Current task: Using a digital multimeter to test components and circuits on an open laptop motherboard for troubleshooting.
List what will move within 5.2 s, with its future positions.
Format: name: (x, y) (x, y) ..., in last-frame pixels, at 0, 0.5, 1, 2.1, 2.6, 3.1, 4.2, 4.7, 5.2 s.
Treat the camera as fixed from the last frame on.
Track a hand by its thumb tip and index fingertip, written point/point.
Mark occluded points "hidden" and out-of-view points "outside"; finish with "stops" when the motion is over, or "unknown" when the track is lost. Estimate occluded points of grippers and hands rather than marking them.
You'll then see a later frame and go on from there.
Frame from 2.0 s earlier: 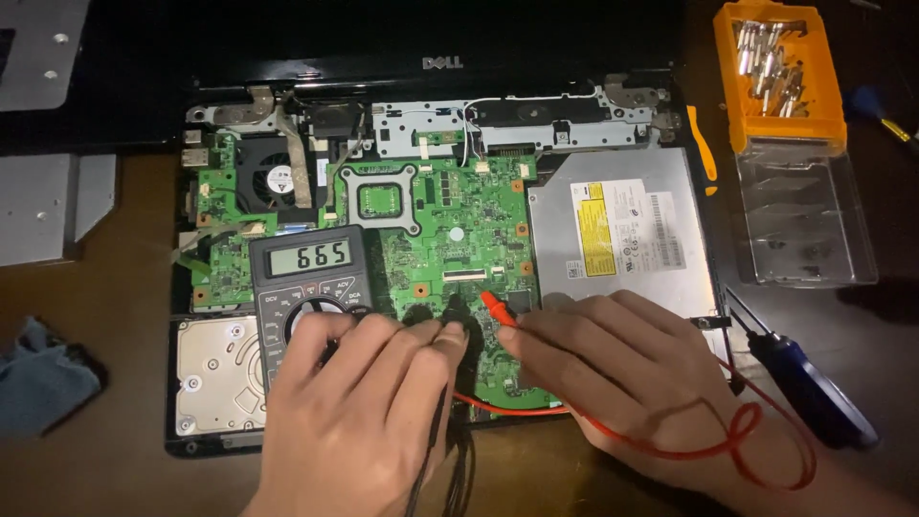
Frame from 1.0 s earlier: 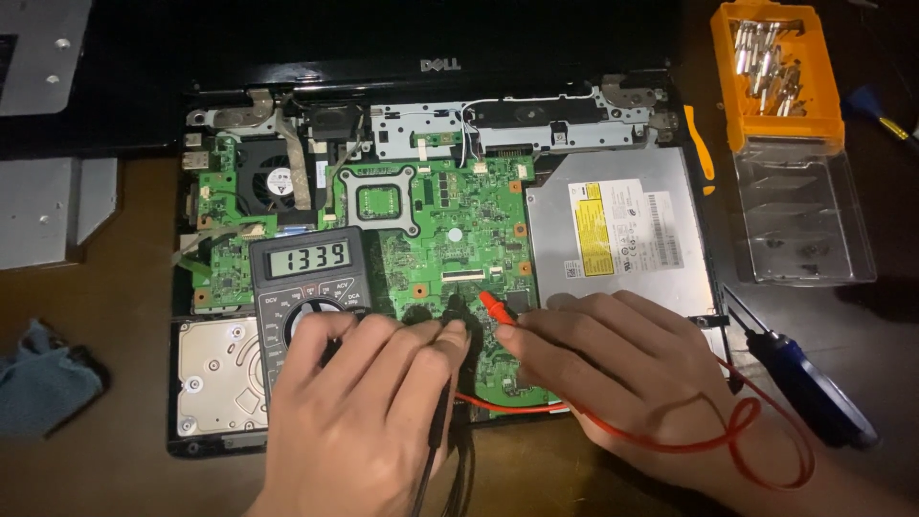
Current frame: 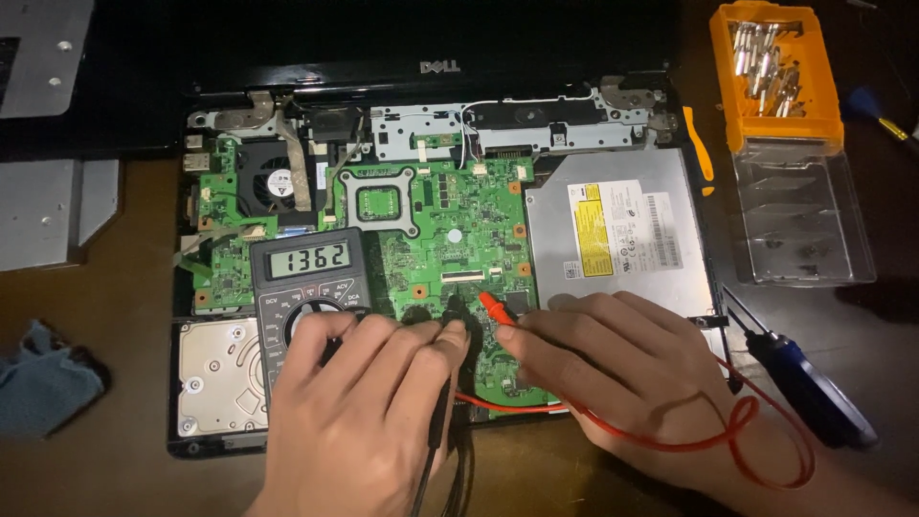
red multimeter probe: (501, 313) (501, 314) (503, 311) (504, 309) (504, 308) (506, 327) (485, 338) stops
black multimeter probe: (455, 314) (456, 315) (453, 314) (438, 307) (438, 308) (444, 362) (430, 355) (453, 350) (450, 347)
dark gray digital multimeter: (316, 320) (316, 320) (316, 320) (316, 320) (316, 320) (316, 320) (294, 320) stops
left hand: (454, 347)/(453, 341) (455, 346)/(455, 340) (457, 344)/(453, 341) (427, 340)/(441, 323) (423, 341)/(442, 325) (439, 378)/(398, 412) (428, 391)/(441, 374) (431, 376)/(452, 357) (420, 372)/(447, 357)
right hand: (525, 350)/(504, 336) (522, 355)/(504, 333) (526, 349)/(505, 326) (530, 352)/(506, 319) (527, 349)/(510, 324) (533, 368)/(512, 344) (526, 384)/(494, 345) (532, 377)/(498, 353) (531, 376)/(502, 348)

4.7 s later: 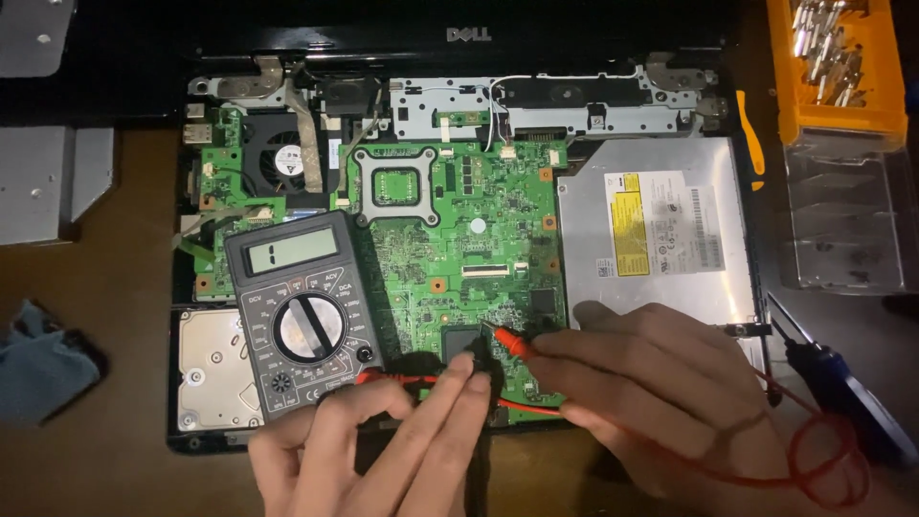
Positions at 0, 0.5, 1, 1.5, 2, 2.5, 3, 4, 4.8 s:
right hand: (566, 392)/(528, 364) (566, 392)/(533, 358) (571, 385)/(532, 349) (580, 399)/(533, 353) (585, 398)/(532, 358) (579, 398)/(535, 360) (576, 399)/(536, 359) (592, 406)/(534, 358) (585, 399)/(538, 362)

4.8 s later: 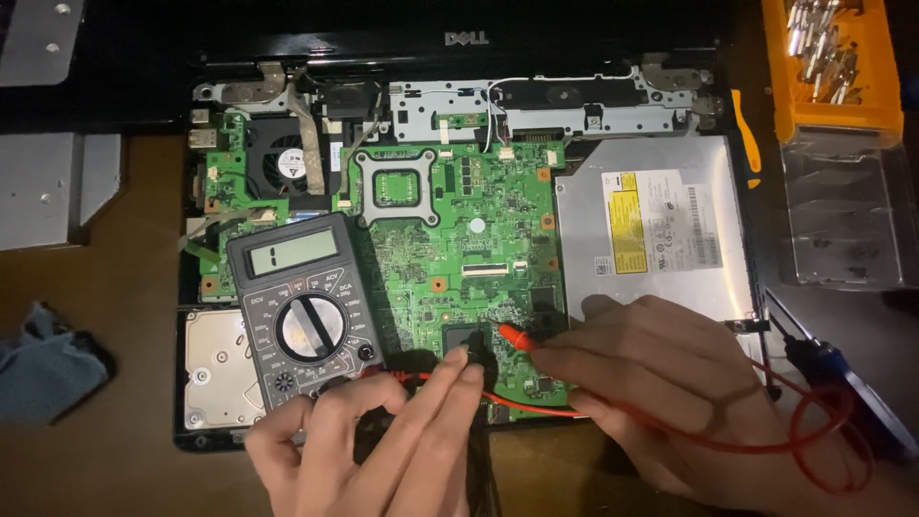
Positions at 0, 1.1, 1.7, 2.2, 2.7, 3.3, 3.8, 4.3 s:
black multimeter probe: (474, 349) (474, 348) (468, 352) (454, 351) stops
left hand: (439, 380)/(468, 367) (452, 383)/(472, 366) (444, 386)/(460, 363) (434, 386)/(449, 369) (427, 377)/(454, 359) stops
right hand: (581, 393)/(535, 357) (580, 392)/(534, 357) (573, 399)/(534, 355) (561, 391)/(517, 356) stops

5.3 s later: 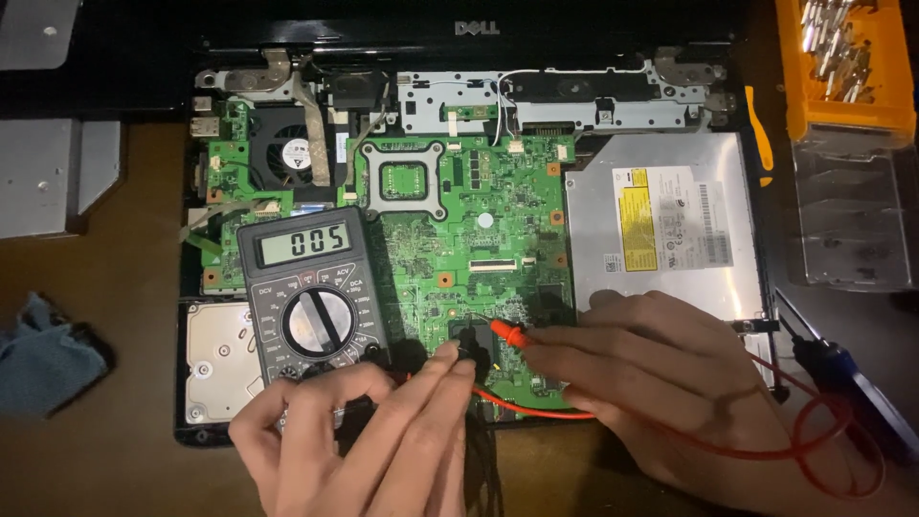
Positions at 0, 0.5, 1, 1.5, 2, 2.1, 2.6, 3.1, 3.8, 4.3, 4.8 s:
red multimeter probe: (517, 337) (516, 337) (518, 340) (524, 339) (519, 339) (519, 339) (519, 338) (554, 349) (548, 382) stops
black multimeter probe: (465, 346) (466, 346) (465, 346) (470, 346) (468, 345) (468, 345) (468, 346) (489, 386) (486, 394) stops
left hand: (437, 369)/(463, 356) (447, 365)/(462, 358) (451, 368)/(463, 357) (453, 370)/(465, 359) (444, 368)/(464, 360) (445, 369)/(465, 361) (441, 365)/(464, 360) (455, 388)/(486, 398) (425, 404)/(437, 442) (443, 399)/(473, 412) (444, 400)/(477, 399)
right hand: (572, 378)/(528, 345) (570, 379)/(528, 343) (578, 389)/(529, 349) (583, 383)/(537, 347) (570, 375)/(533, 342) (576, 378)/(533, 348) (578, 378)/(532, 346) (615, 369)/(542, 338) (604, 413)/(552, 386) (607, 410)/(555, 387) (610, 406)/(549, 391)

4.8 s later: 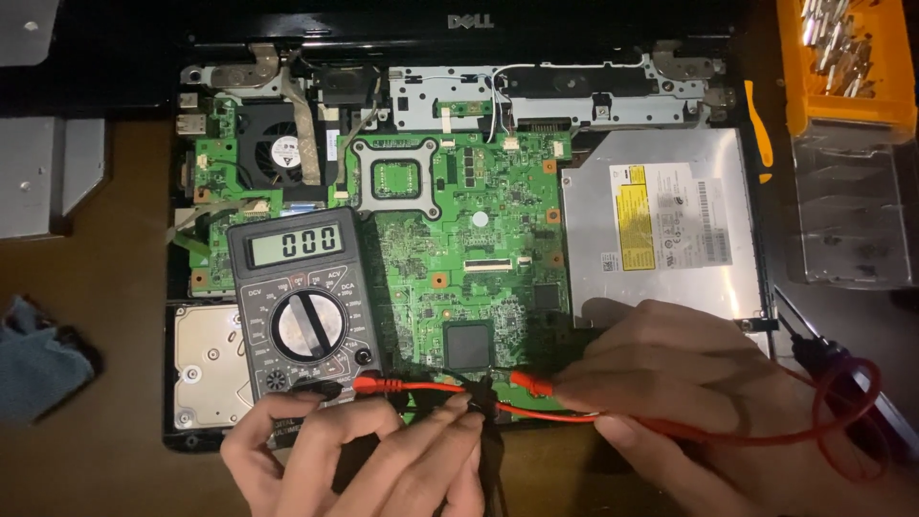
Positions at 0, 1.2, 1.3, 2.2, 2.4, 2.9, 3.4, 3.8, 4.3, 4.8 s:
red multimeter probe: (543, 388) (554, 370) (554, 370) (553, 371) (553, 371) (555, 370) (555, 369) (598, 353) (649, 397) (688, 303)
black multimeter probe: (481, 398) (495, 396) (495, 396) (494, 395) (494, 395) (496, 396) (494, 395) (482, 395) (449, 423) (508, 388)
dark gray digital multimeter: (306, 317) (306, 317) (306, 317) (306, 317) (306, 317) (306, 317) (306, 317) (306, 317) (286, 328) (282, 327)
left hand: (439, 406)/(473, 403) (462, 405)/(485, 421) (452, 412)/(489, 412) (448, 410)/(489, 409) (445, 411)/(486, 410) (442, 412)/(487, 403) (444, 407)/(483, 403) (471, 423)/(487, 416) (427, 461)/(439, 446) (507, 408)/(513, 414)
right hand: (608, 412)/(545, 396) (613, 404)/(566, 376) (612, 402)/(563, 376) (614, 400)/(565, 378) (615, 401)/(565, 377) (617, 404)/(561, 378) (616, 401)/(563, 381) (666, 364)/(602, 348) (686, 377)/(610, 405) (747, 288)/(695, 310)

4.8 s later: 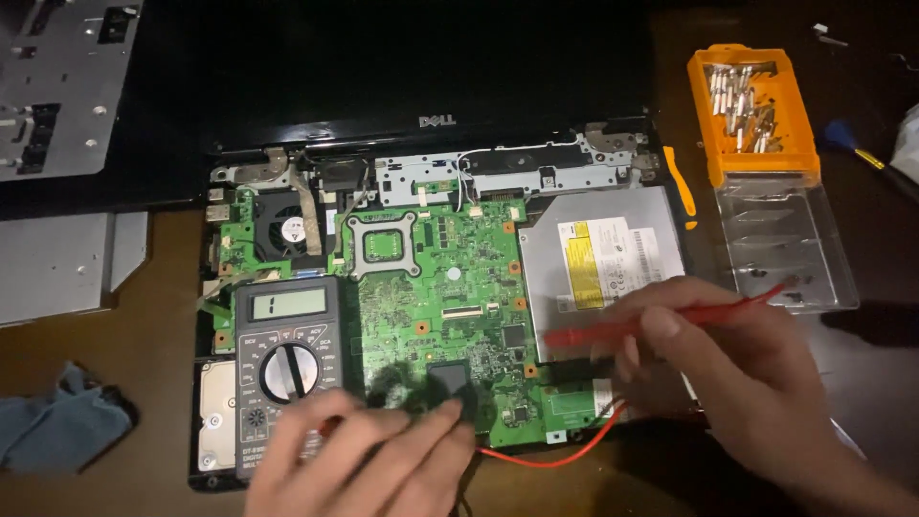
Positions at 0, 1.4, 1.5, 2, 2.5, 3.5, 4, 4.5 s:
red multimeter probe: (610, 332) (528, 326) (529, 326) (526, 327) (524, 327) (538, 318) stops
black multimeter probe: (465, 406) (495, 324) (496, 323) (495, 325) (495, 328) (512, 328) stops
left hand: (464, 421)/(471, 428) (490, 360)/(490, 346) (492, 361)/(489, 344) (491, 370)/(493, 348) (487, 363)/(492, 356) (520, 355)/(490, 391) (517, 359)/(505, 363) (509, 339)/(501, 358)
right hand: (649, 317)/(618, 337) (563, 364)/(534, 339) (563, 361)/(535, 340) (548, 360)/(533, 341) (550, 355)/(531, 340) (568, 346)/(543, 320) (576, 348)/(543, 312) (581, 349)/(547, 313)

